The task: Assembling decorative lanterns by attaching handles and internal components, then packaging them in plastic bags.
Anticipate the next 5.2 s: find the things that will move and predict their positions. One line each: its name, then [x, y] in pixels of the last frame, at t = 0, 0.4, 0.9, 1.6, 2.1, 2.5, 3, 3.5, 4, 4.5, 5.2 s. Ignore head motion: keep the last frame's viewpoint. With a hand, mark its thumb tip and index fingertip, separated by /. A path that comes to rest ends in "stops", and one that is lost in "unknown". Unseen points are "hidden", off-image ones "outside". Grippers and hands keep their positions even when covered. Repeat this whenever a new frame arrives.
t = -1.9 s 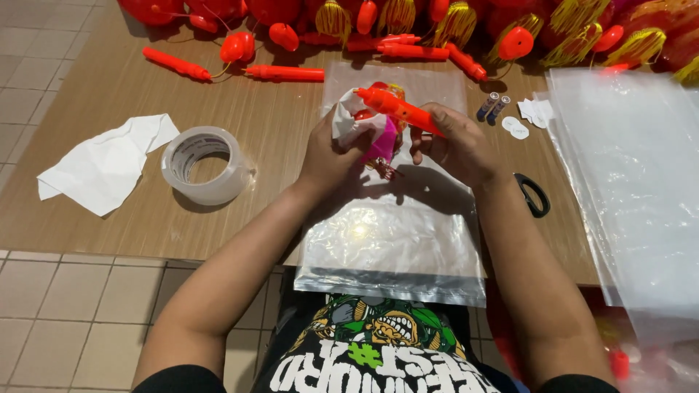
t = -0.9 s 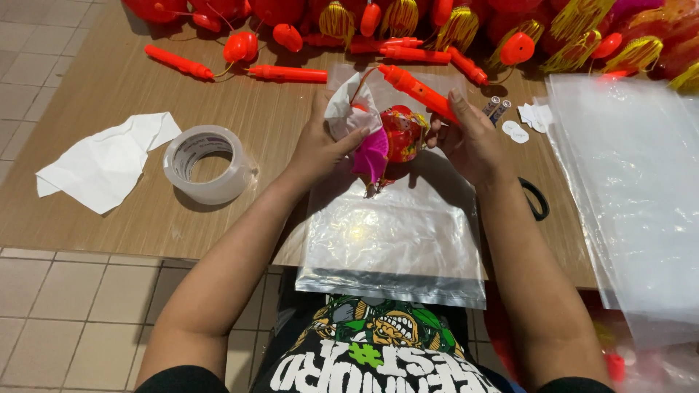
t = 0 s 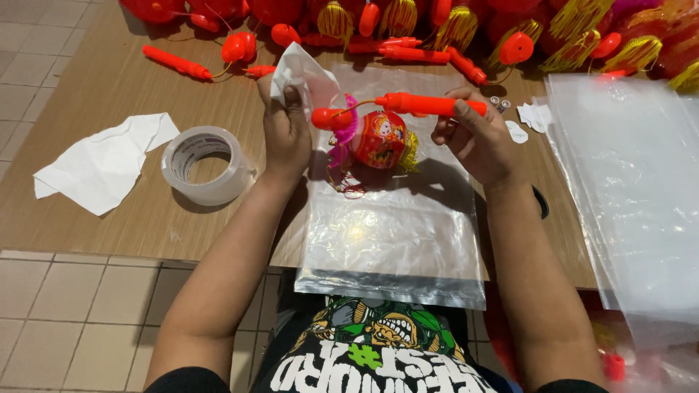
red toy lantern with pink canopy and handle: [377, 136] [384, 140] [399, 131] [396, 131] [384, 110] [395, 110] [388, 101] [382, 110] [370, 114] [366, 106] [370, 103]
crumpled white tissue: [303, 79] [362, 126] [373, 127] [363, 128] [369, 131] [373, 135] [367, 125] [313, 95] [323, 102] [326, 116] [338, 130]
left hand: [291, 93]/[291, 80] [358, 148]/[351, 114] [367, 146]/[366, 126] [365, 138]/[357, 134] [378, 162]/[372, 137] [385, 150]/[377, 128] [383, 139]/[368, 107] [319, 91]/[334, 103] [343, 111]/[339, 106] [328, 106]/[325, 141] [348, 109]/[352, 109]
right hand: [458, 103]/[445, 99] [433, 123]/[428, 114] [429, 127]/[420, 107] [422, 129]/[416, 112] [390, 151]/[390, 130] [373, 179]/[365, 150] [370, 173]/[368, 133] [373, 177]/[369, 163] [371, 164]/[363, 151] [383, 150]/[384, 133] [389, 149]/[380, 130]

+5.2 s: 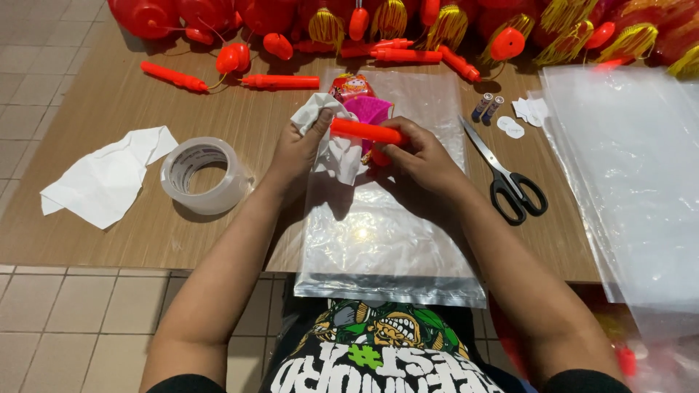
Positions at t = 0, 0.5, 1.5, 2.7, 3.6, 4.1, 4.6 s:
red toy lantern with pink canopy and handle: [360, 105] [359, 113] [375, 112] [358, 131] [356, 129] [361, 122] [362, 122]
crumpled white tissue: [330, 133] [290, 102] [355, 113] [340, 144] [337, 147] [340, 136] [320, 107]
left hand: [338, 112]/[343, 112] [287, 98]/[294, 85] [364, 139]/[368, 115] [352, 147]/[350, 138] [342, 153]/[342, 147] [351, 142]/[343, 134] [317, 105]/[324, 100]
right hand: [382, 150]/[372, 131] [404, 117]/[404, 114] [383, 131]/[395, 92] [368, 147]/[364, 139] [374, 143]/[368, 133] [374, 147]/[378, 123] [373, 143]/[373, 138]

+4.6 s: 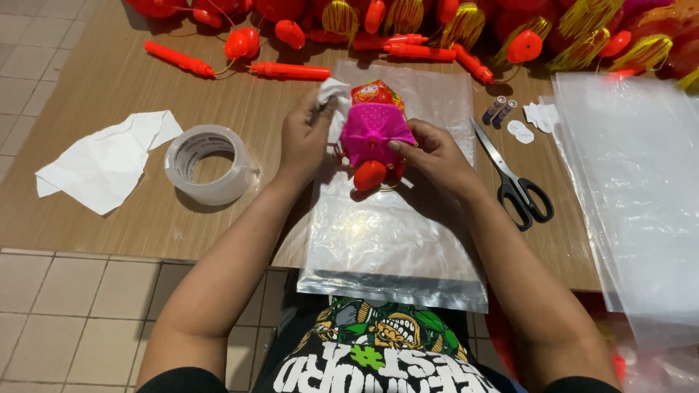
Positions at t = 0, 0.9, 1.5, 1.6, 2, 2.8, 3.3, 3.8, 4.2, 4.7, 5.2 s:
red toy lantern with pink canopy and handle: [377, 122] [379, 129] [380, 130] [383, 128] [387, 129] [389, 125] [387, 129] [390, 132] [390, 130] [391, 123] [401, 116]
crumpled white tissue: [334, 104] [363, 138] [367, 135] [367, 133] [357, 124] [340, 103] [365, 140] [365, 137] [360, 135] [357, 128] [333, 99]
left hand: [331, 102]/[338, 97] [363, 151]/[357, 147] [363, 151]/[362, 144] [367, 149]/[362, 141] [359, 131]/[362, 133] [346, 114]/[342, 110] [379, 155]/[371, 142] [373, 148]/[377, 141] [379, 147]/[375, 145] [368, 136]/[372, 131] [338, 105]/[338, 114]
right hand: [387, 144]/[386, 139] [395, 142]/[384, 130] [391, 143]/[384, 128] [395, 142]/[386, 127] [404, 132]/[401, 115] [409, 127]/[401, 120] [397, 142]/[390, 129] [406, 126]/[406, 113] [402, 132]/[404, 119] [401, 130]/[408, 124] [429, 111]/[420, 97]

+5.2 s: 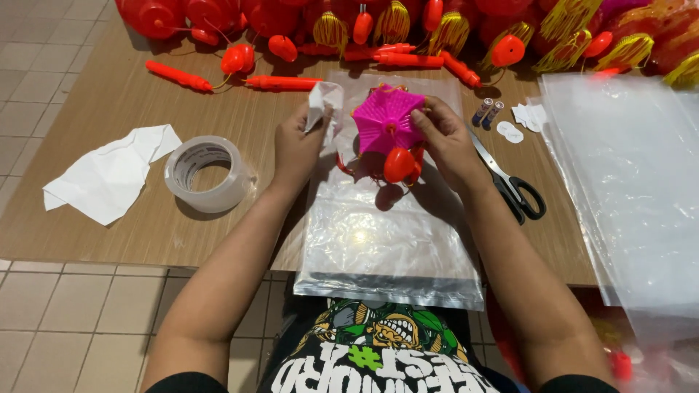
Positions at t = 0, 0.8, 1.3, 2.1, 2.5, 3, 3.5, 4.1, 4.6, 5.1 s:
red toy lantern with pink canopy and handle: [389, 120] [376, 137] [377, 134] [381, 132] [375, 135] [375, 136] [376, 131] [377, 127] [386, 124] [372, 136]
crumpled white tissue: [323, 107] [354, 145] [319, 108] [348, 119] [351, 144] [354, 148] [350, 141] [342, 133] [321, 114] [349, 145]
left hand: [328, 112]/[328, 121] [372, 150]/[360, 150] [338, 117]/[333, 126] [349, 127]/[343, 121] [372, 157]/[364, 137] [363, 155]/[366, 144] [365, 147]/[359, 145] [358, 132]/[355, 131] [339, 109]/[331, 123] [368, 149]/[359, 137]
right hand: [415, 114]/[406, 102] [391, 135]/[379, 120] [404, 122]/[392, 109] [404, 121]/[395, 107] [392, 131]/[383, 118] [398, 128]/[389, 122] [390, 133]/[391, 119] [389, 136]/[389, 130] [408, 120]/[405, 119] [388, 139]/[383, 136]

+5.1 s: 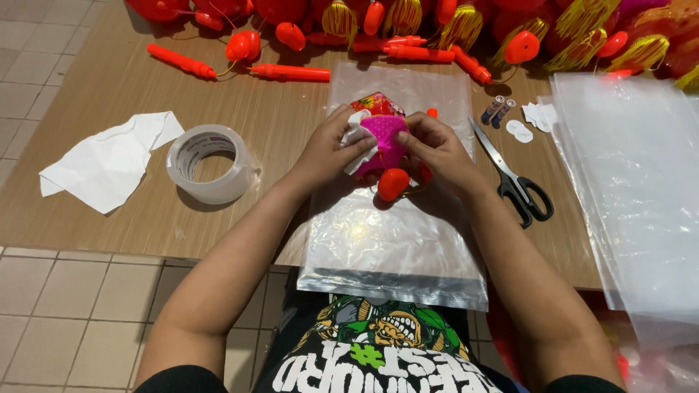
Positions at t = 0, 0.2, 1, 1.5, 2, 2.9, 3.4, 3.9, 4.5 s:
red toy lantern with pink canopy and handle: [382, 131] [382, 130] [386, 119] [388, 122] [380, 130] [373, 121] [398, 112] [409, 122] [409, 118]
crumpled white tissue: [358, 139] [358, 140] [352, 130] [329, 97] [357, 145] [350, 132] [367, 151] [350, 132] [397, 145]
left hand: [378, 144]/[369, 131] [380, 145]/[369, 136] [370, 129]/[358, 131] [341, 105]/[338, 107] [382, 145]/[366, 135] [363, 135]/[360, 138] [366, 155]/[381, 143] [354, 130]/[358, 117] [400, 167]/[396, 152]
right hand: [398, 134]/[394, 131] [398, 131]/[393, 127] [398, 130]/[401, 120] [406, 129]/[403, 118] [394, 140]/[388, 128] [400, 128]/[400, 118] [414, 117]/[404, 105] [425, 125]/[412, 106] [416, 133]/[411, 106]

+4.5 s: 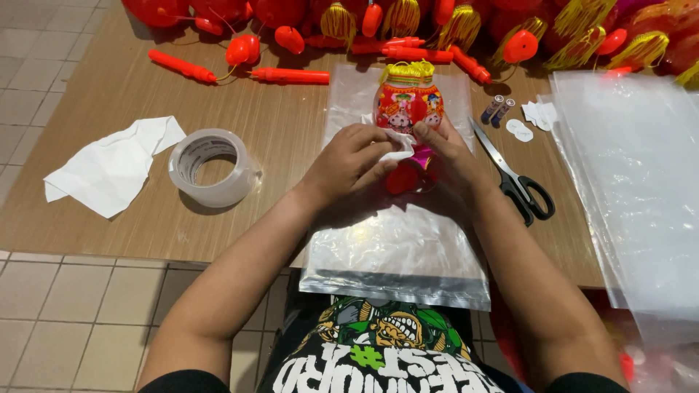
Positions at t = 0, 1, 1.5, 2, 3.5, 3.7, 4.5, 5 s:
red toy lantern with pink canopy and handle: [408, 118] [404, 125] [400, 123] [400, 130] [365, 147] [376, 155] [376, 158] [379, 143]
crumpled white tissue: [396, 145] [361, 143] [385, 136] [376, 130] [352, 105] [382, 130] [365, 118] [355, 105]
left hand: [400, 167]/[396, 152] [375, 149]/[366, 143] [381, 140]/[378, 135] [375, 137]/[371, 132] [341, 105]/[343, 106] [374, 141]/[374, 140] [361, 126]/[365, 123] [357, 129]/[356, 118]
right hand: [416, 133]/[410, 106] [406, 134]/[407, 102] [399, 148]/[408, 110] [384, 164]/[401, 110] [388, 179]/[382, 167] [396, 168]/[389, 158] [397, 171]/[386, 160] [407, 146]/[394, 131]

